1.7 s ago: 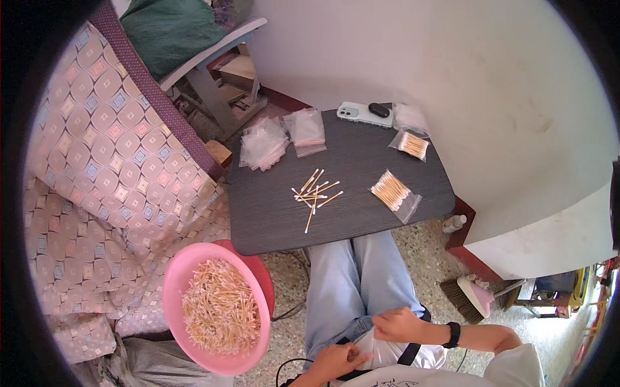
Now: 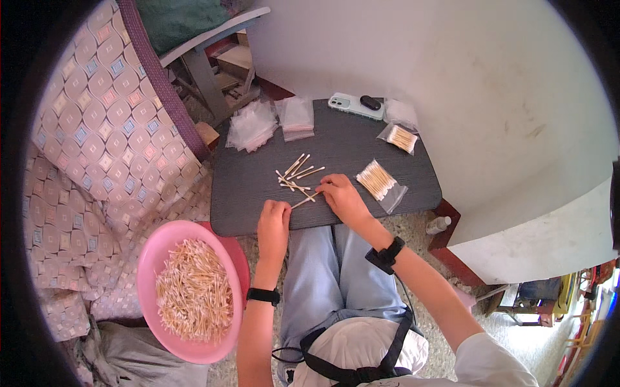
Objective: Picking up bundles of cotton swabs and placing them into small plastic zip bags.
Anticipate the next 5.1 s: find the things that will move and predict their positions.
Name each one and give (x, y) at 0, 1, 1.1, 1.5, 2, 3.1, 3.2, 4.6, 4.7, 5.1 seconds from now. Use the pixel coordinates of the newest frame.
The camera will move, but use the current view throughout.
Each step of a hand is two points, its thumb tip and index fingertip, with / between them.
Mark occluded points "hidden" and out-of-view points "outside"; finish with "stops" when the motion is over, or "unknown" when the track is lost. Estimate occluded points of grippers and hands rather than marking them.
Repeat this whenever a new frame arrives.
small bundle of cotton swabs: (300, 193) (307, 200) (310, 201) (314, 205) (314, 204) (316, 200) (316, 200) (316, 206) stops
left hand: (287, 210)/(286, 207) (303, 206)/(301, 201) (305, 206)/(303, 200) (305, 208)/(305, 201) (305, 216)/(305, 201) (288, 200)/(286, 179) (288, 200)/(286, 180) (309, 214)/(308, 196) (308, 213)/(309, 199) (303, 216)/(302, 199)
right hand: (325, 195)/(318, 188) (325, 201)/(322, 196) (329, 202)/(325, 198) (331, 212)/(324, 201) (327, 225)/(325, 202) (323, 186)/(323, 185) (324, 186)/(324, 185) (330, 212)/(320, 194) (326, 213)/(318, 199) (328, 209)/(320, 200)

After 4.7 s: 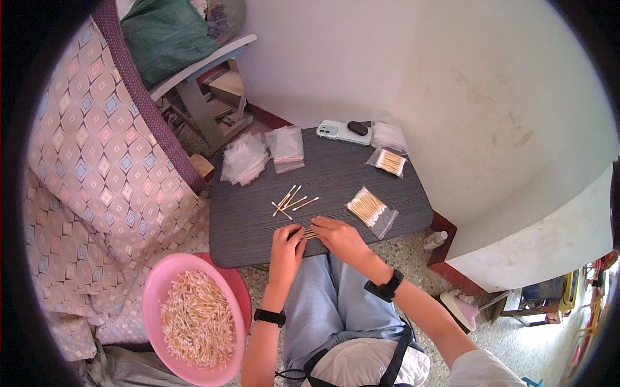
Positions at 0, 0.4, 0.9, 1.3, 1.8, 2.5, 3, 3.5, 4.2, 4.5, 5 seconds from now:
small bundle of cotton swabs: (309, 234) (311, 234) (310, 233) (309, 233) (309, 234) (310, 235) (309, 236) (316, 243) (322, 252) (330, 253) (363, 251)
left hand: (304, 241)/(304, 227) (299, 243)/(298, 227) (302, 251)/(294, 216) (306, 240)/(305, 229) (305, 238)/(304, 233) (307, 239)/(303, 235) (304, 240)/(302, 237) (312, 250)/(313, 243) (314, 250)/(318, 246) (326, 259)/(328, 253) (357, 254)/(360, 247)
right hand: (321, 239)/(313, 226) (323, 236)/(315, 227) (321, 236)/(318, 211) (319, 239)/(312, 229) (317, 234)/(317, 234) (318, 238)/(316, 235) (319, 239)/(317, 236) (326, 246)/(323, 242) (329, 257)/(322, 247) (337, 259)/(332, 252) (372, 259)/(369, 252)

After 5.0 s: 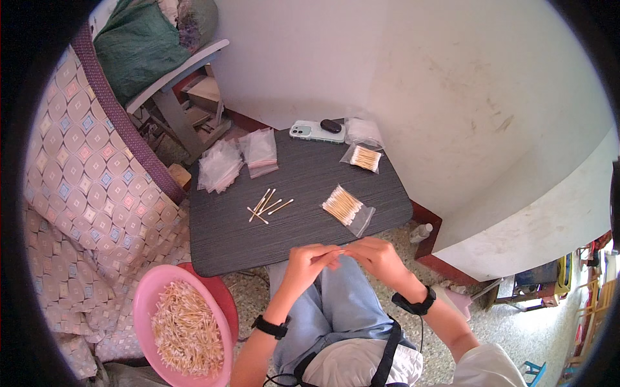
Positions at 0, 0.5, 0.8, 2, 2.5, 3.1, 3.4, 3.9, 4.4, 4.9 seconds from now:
small bundle of cotton swabs: (342, 251) (375, 231) (370, 228) (361, 227) hidden hidden hidden hidden hidden hidden
left hand: (335, 254)/(339, 247) (363, 231)/(357, 227) (359, 227)/(354, 225) (359, 232)/(355, 216) (358, 232)/(354, 224) (357, 234)/(353, 230) (356, 231)/(352, 223) (357, 230)/(354, 224) (357, 231)/(353, 229) (355, 233)/(352, 230)
right hand: (351, 258)/(348, 251) (383, 237)/(384, 234) (376, 234)/(376, 232) (366, 233)/(366, 227) (363, 232)/(362, 223) (361, 228)/(361, 222) (361, 228)/(361, 222) (360, 227)/(362, 221) (359, 225)/(361, 220) (356, 223)/(353, 206)

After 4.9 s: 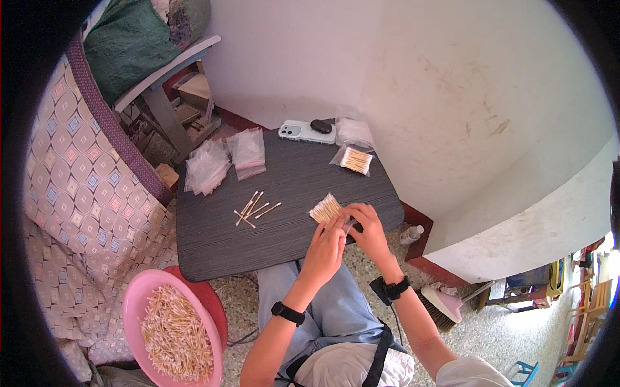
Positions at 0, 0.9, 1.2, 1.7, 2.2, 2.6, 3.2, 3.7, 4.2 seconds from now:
clear zip bag of cotton swabs: (330, 213) (333, 214) (333, 213) (332, 214) (332, 213) (335, 213) (338, 214) (338, 213) (344, 209)
left hand: (344, 238)/(342, 234) (325, 237)/(330, 219) stops
right hand: (346, 227)/(343, 210) (341, 227)/(343, 215) (340, 224)/(341, 217) (340, 224)/(344, 214) (344, 223)/(344, 215) (348, 225)/(343, 212) (347, 222)/(347, 209) (343, 222)/(344, 207) (378, 215)/(372, 203)

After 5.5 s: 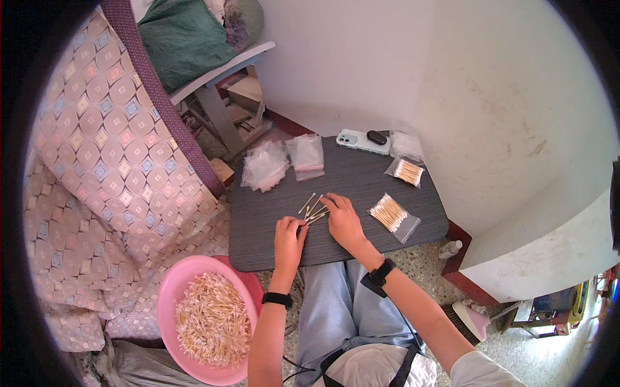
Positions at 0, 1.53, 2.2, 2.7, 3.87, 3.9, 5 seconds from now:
small bundle of cotton swabs: (315, 213) (318, 224) (320, 232) (325, 232) stops
left hand: (306, 228)/(303, 222) (305, 229)/(309, 217) (313, 239)/(306, 216) (278, 301)/(270, 298) (286, 329)/(280, 316) (287, 330)/(281, 316) (317, 242)/(321, 227)
right hand: (332, 217)/(322, 197) (329, 229)/(320, 210) (337, 245)/(327, 220) (356, 242)/(348, 225) (350, 246)/(343, 229) (350, 246)/(343, 229) (345, 242)/(330, 224)

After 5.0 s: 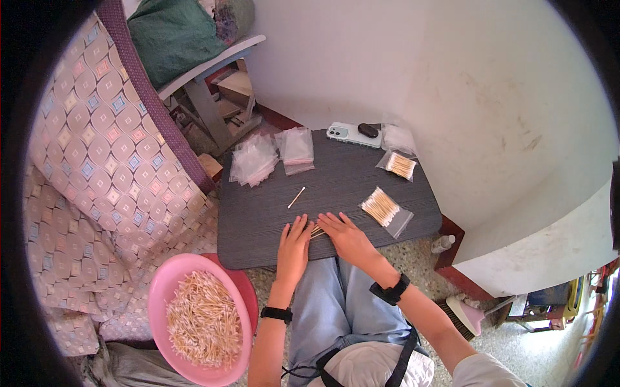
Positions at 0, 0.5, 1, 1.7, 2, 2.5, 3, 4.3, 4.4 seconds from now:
small bundle of cotton swabs: (316, 230) (315, 235) (317, 234) (316, 237) (320, 236) (319, 237) (319, 239) (336, 259) (335, 261)
left hand: (307, 238)/(310, 223) (313, 244)/(309, 225) (312, 241)/(314, 233) (314, 240)/(310, 235) (311, 239)/(308, 227) (304, 231)/(300, 216) (314, 243)/(312, 241) (327, 261)/(331, 255) (328, 264)/(333, 257)
right hand: (335, 238)/(319, 220) (322, 244)/(315, 224) (327, 239)/(320, 230) (324, 235)/(323, 233) (327, 230)/(320, 222) (330, 229)/(324, 212) (329, 240)/(324, 236) (347, 258)/(340, 251) (347, 260)/(340, 254)

